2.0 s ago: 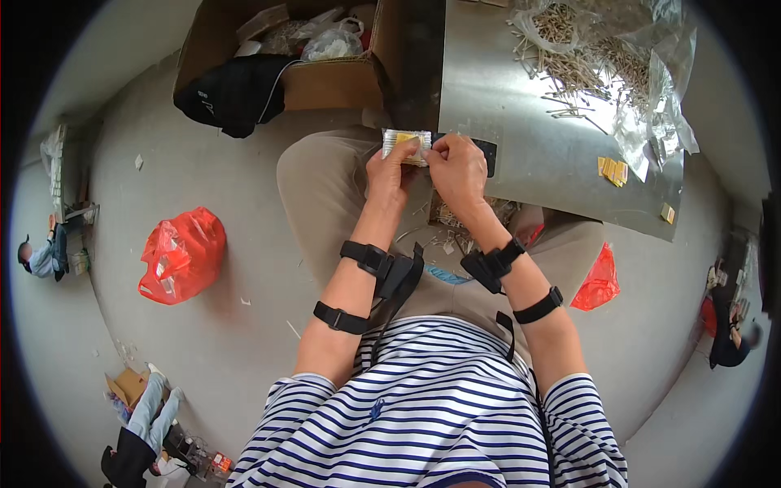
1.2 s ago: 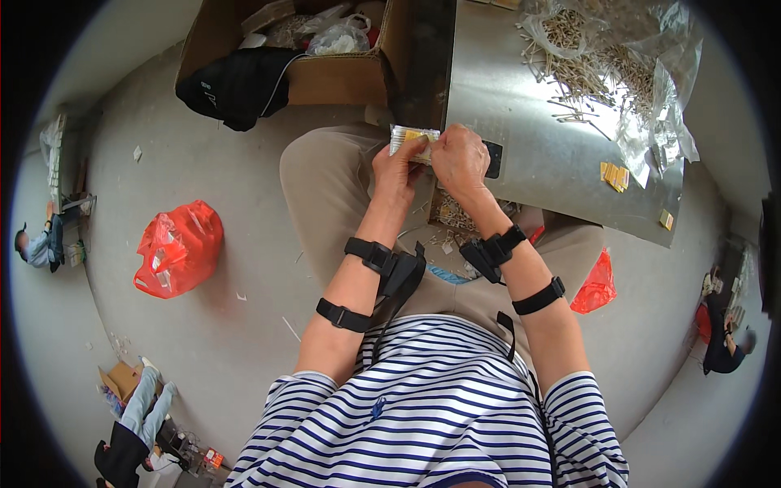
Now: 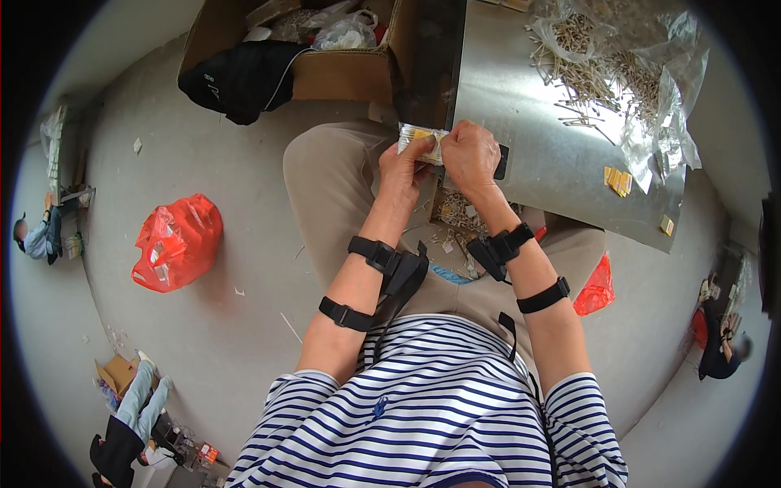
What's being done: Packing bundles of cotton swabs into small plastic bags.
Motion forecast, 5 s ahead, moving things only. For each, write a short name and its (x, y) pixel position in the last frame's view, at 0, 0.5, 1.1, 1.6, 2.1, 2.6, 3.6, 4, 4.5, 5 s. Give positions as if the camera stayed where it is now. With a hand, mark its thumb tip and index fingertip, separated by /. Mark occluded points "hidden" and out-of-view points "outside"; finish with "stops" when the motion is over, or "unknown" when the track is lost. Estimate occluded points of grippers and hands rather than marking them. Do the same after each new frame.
right hand: (448, 139)/(453, 142) (460, 138)/(462, 143) (449, 148)/(456, 149) (452, 147)/(454, 150) (459, 139)/(463, 146) (454, 138)/(458, 144) (452, 139)/(452, 141) (451, 140)/(452, 142) (443, 158)/(451, 161) (449, 160)/(453, 162)

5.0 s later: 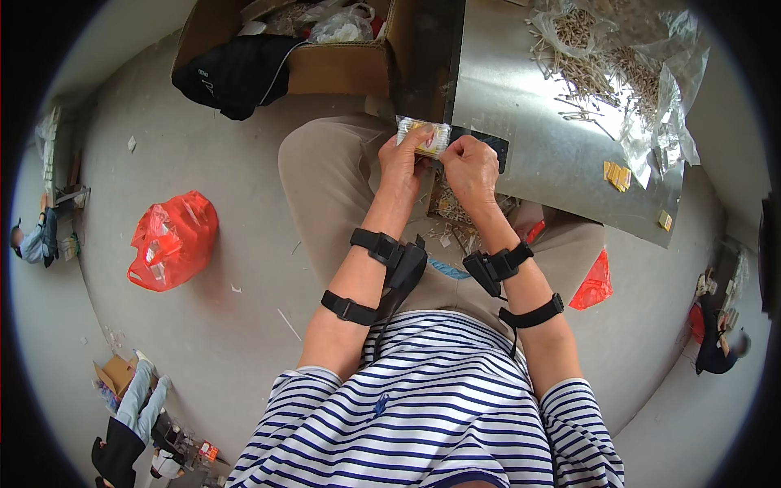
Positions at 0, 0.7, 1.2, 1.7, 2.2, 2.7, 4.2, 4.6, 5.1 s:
clear plastic bag of cotton swabs: (423, 137) (423, 137) (420, 138) (422, 136) (419, 137) (421, 138) (424, 138) (418, 134) (402, 134)
left hand: (427, 128)/(421, 127) (427, 129)/(421, 127) (428, 130)/(419, 128) (428, 130)/(421, 127) (423, 129)/(418, 127) (424, 129)/(420, 128) (430, 121)/(434, 123) (424, 118)/(427, 121) (401, 115)/(407, 117)
right hand: (447, 154)/(451, 155) (444, 152)/(451, 151) (446, 139)/(452, 142) (450, 136)/(456, 139) (446, 135)/(450, 138) (453, 132)/(456, 138) (452, 137)/(454, 144) (434, 148)/(442, 148) (424, 142)/(430, 144)

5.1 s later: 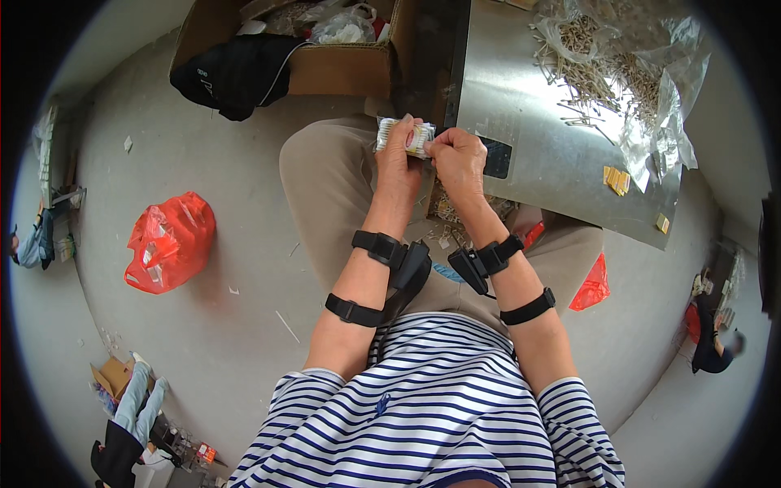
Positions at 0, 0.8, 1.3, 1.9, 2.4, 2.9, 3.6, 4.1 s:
clear plastic bag of cotton swabs: (406, 137) (400, 124) (431, 116) (494, 132) (536, 159) (538, 159) (535, 153) (542, 156)
left hand: (405, 118)/(410, 120) (397, 100)/(400, 102) (423, 86)/(435, 91) (500, 100)/(508, 104) (540, 123)/(542, 124) (541, 121)/(542, 122) (535, 111)/(543, 116) (543, 121)/(553, 125)
right hand: (428, 145)/(434, 148) (443, 110)/(442, 108) (480, 138)/(484, 140) (554, 168)/(564, 172) (584, 171)/(587, 167) (590, 169)/(586, 169) (565, 196)/(566, 205) (580, 166)/(583, 170)

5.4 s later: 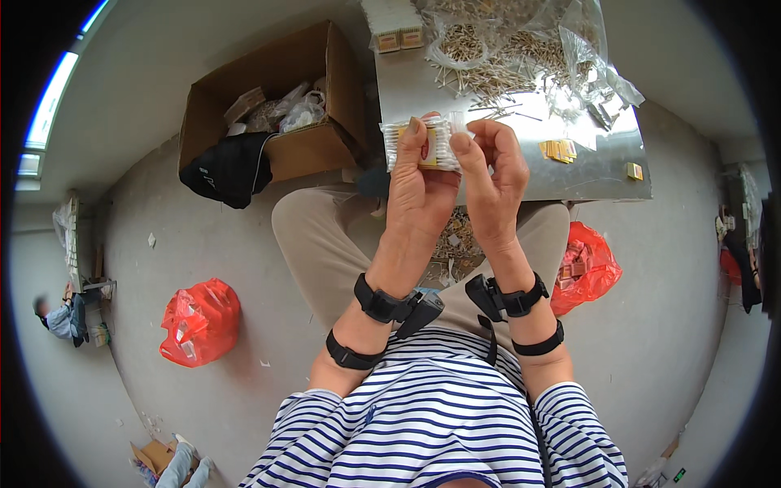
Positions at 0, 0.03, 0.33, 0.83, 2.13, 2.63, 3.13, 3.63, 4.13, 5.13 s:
clear plastic bag of cotton swabs: (422, 144) (423, 143) (426, 146) (437, 147) (388, 105) (382, 132) (415, 163) (457, 183) (472, 199) (484, 212)
left hand: (414, 124)/(432, 120) (413, 123)/(430, 119) (413, 127)/(429, 124) (426, 129)/(439, 132) (327, 165)/(335, 162) (339, 130)/(338, 118) (389, 143)/(391, 141) (423, 157)/(423, 157) (454, 175)/(469, 159) (454, 180)/(462, 144)
right hand: (452, 143)/(468, 134) (450, 144)/(468, 132) (437, 132)/(449, 98) (457, 125)/(461, 106) (382, 97)/(391, 99) (376, 117)/(386, 120) (395, 172)/(412, 146) (480, 177)/(490, 165) (499, 180)/(508, 184) (473, 224)/(481, 204)

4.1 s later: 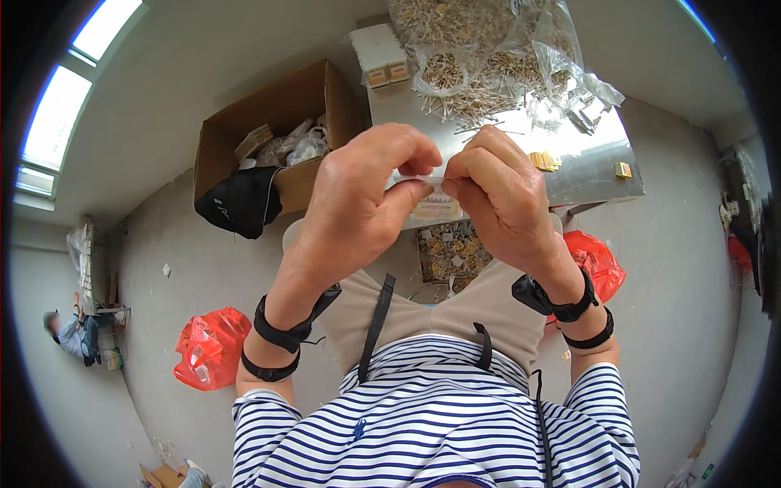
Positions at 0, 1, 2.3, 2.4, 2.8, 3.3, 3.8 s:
clear plastic bag of cotton swabs: (434, 199) (448, 210) (451, 207) (451, 207) (445, 215) (438, 220) (431, 200)
left hand: (417, 181)/(426, 166) (418, 185)/(421, 155) (406, 202)/(399, 175) (404, 203)/(399, 174) (414, 194)/(410, 164) (412, 179)/(416, 148) (404, 184)/(409, 176)
right hand: (459, 182)/(464, 182) (442, 222)/(450, 206) (446, 215)/(450, 205) (445, 217)/(450, 206) (439, 224)/(444, 213) (436, 230)/(435, 215) (445, 184)/(427, 182)

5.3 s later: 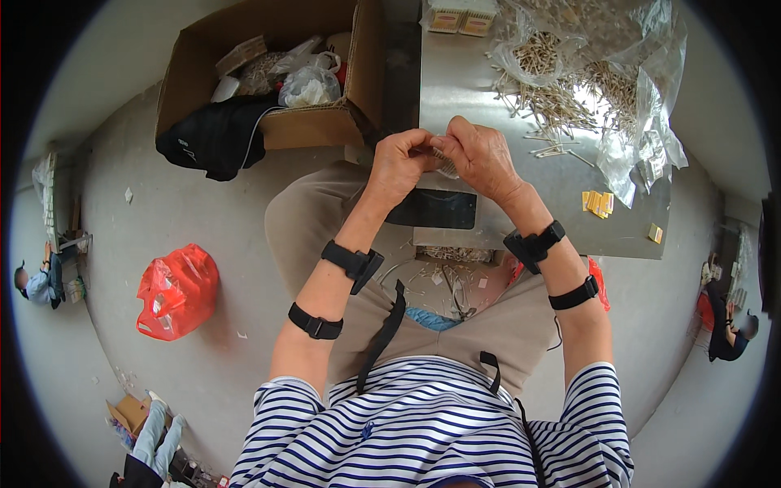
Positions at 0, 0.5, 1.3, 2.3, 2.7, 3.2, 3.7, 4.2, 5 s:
clear plastic bag of cotton swabs: (442, 159) (436, 160) (425, 164) (465, 189) (427, 127) (428, 130) (486, 272) (534, 324) (533, 339)
left hand: (438, 162)/(441, 150) (389, 155)/(388, 145) (429, 176)/(419, 143) (414, 210)/(406, 182) (353, 202)/(351, 189) (371, 194)/(369, 178) (473, 243)/(470, 233) (513, 316)/(515, 309) (515, 338)/(515, 336)
right hand: (435, 141)/(454, 142) (424, 114)/(444, 121) (440, 123)/(445, 133) (483, 161)/(473, 135) (427, 108)/(431, 90) (425, 124)/(430, 107) (520, 243)/(461, 229) (529, 341)/(512, 305) (508, 351)/(505, 326)

